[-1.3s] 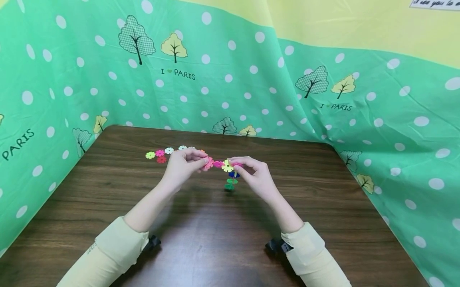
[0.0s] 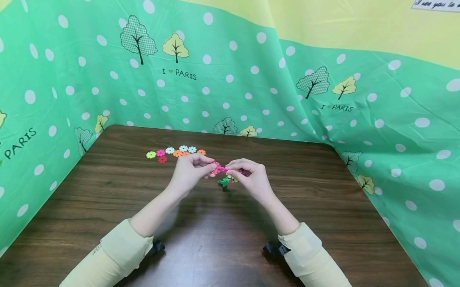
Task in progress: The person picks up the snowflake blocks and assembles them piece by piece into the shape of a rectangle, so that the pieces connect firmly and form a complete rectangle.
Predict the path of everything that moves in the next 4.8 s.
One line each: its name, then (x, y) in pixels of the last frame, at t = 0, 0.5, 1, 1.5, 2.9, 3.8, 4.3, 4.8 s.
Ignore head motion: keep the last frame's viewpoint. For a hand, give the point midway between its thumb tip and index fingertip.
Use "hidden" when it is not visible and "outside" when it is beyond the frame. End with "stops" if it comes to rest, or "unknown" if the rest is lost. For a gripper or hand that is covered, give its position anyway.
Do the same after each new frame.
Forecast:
multicolored snowflake block assembly: (230, 175) (232, 175) (237, 175) stops
red snowflake block: (215, 169) (218, 165) stops
left hand: (223, 164) (221, 161) (209, 155) (191, 149) (169, 160) (168, 164) (168, 168) (170, 165)
right hand: (233, 172) (237, 169) (242, 166) stops

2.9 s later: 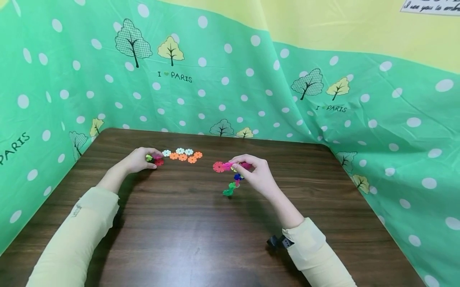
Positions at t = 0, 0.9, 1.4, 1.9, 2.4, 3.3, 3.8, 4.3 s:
red snowflake block: (159, 162) (158, 167) (157, 169) (160, 168) (169, 161) (190, 153) (200, 159) (208, 164)
left hand: (165, 162) (164, 166) (164, 170) (167, 168) (177, 161) (197, 154) (205, 160) (213, 165)

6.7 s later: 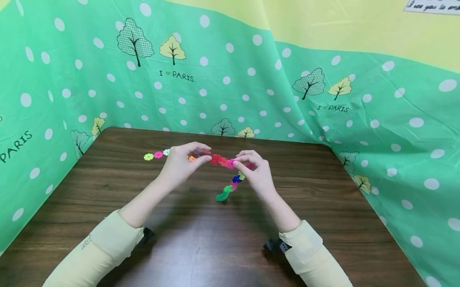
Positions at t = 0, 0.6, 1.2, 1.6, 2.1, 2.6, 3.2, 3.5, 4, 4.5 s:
multicolored snowflake block assembly: (236, 177) (231, 185) (225, 193) (223, 194) (222, 196) (223, 195) stops
red snowflake block: (224, 162) (232, 164) (238, 175) (241, 178) (238, 178) (238, 177) (238, 179) (238, 178) (238, 179) (236, 176)
red snowflake block: (216, 159) (227, 161) (238, 168) (242, 172) (238, 171) (237, 170) (238, 173) (238, 173) stops
yellow snowflake block: (149, 156) (149, 156) (149, 156) (149, 156) (148, 156) (148, 158) (146, 159) (151, 155) (163, 149) (181, 148)
left hand: (217, 155) (188, 144) (170, 145) (162, 148) (155, 155) (155, 158) (155, 159) (159, 154) (171, 149) (186, 146)
right hand: (241, 162) (248, 172) (249, 184) (249, 185) (247, 181) (246, 178) (247, 179) (246, 176) (245, 176) (245, 172)

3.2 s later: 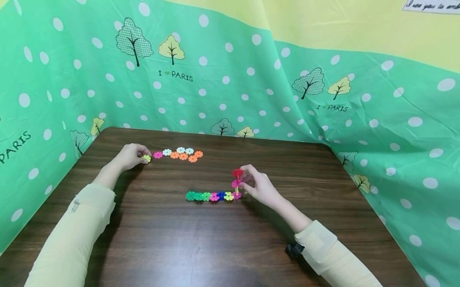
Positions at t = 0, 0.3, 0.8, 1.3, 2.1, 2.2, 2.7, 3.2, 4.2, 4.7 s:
multicolored snowflake block assembly: (222, 195) (222, 196) (221, 196) (220, 193) (217, 187) stops
yellow snowflake block: (146, 159) (150, 155) (162, 150) (181, 148) (204, 157) (207, 159) (215, 165) (223, 169) (226, 171) (227, 169)
left hand: (154, 159) (158, 154) (170, 149) (186, 146) (210, 154) (212, 156) (221, 162) (229, 167) (228, 167) (204, 155)
right hand: (246, 179) (246, 176) (245, 176) (244, 172) stops

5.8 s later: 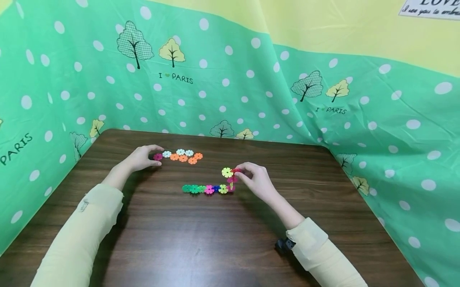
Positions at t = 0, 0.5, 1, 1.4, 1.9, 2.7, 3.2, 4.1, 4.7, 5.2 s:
pink snowflake block: (157, 157) (158, 159) (156, 162) (159, 156) (169, 151) (194, 157) (210, 165) (217, 170) stops
left hand: (167, 156) (164, 159) (163, 163) (166, 159) (177, 153) (201, 157) (216, 166) (224, 171) (226, 172) (227, 172)

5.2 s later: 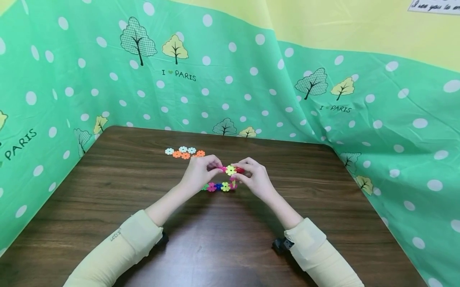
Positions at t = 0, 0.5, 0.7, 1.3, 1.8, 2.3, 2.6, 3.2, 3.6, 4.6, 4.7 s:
left hand: (230, 170) (230, 169) (230, 169) (230, 169) (230, 170) (229, 171) (228, 171) (230, 171) (230, 171) (184, 146) (183, 147)

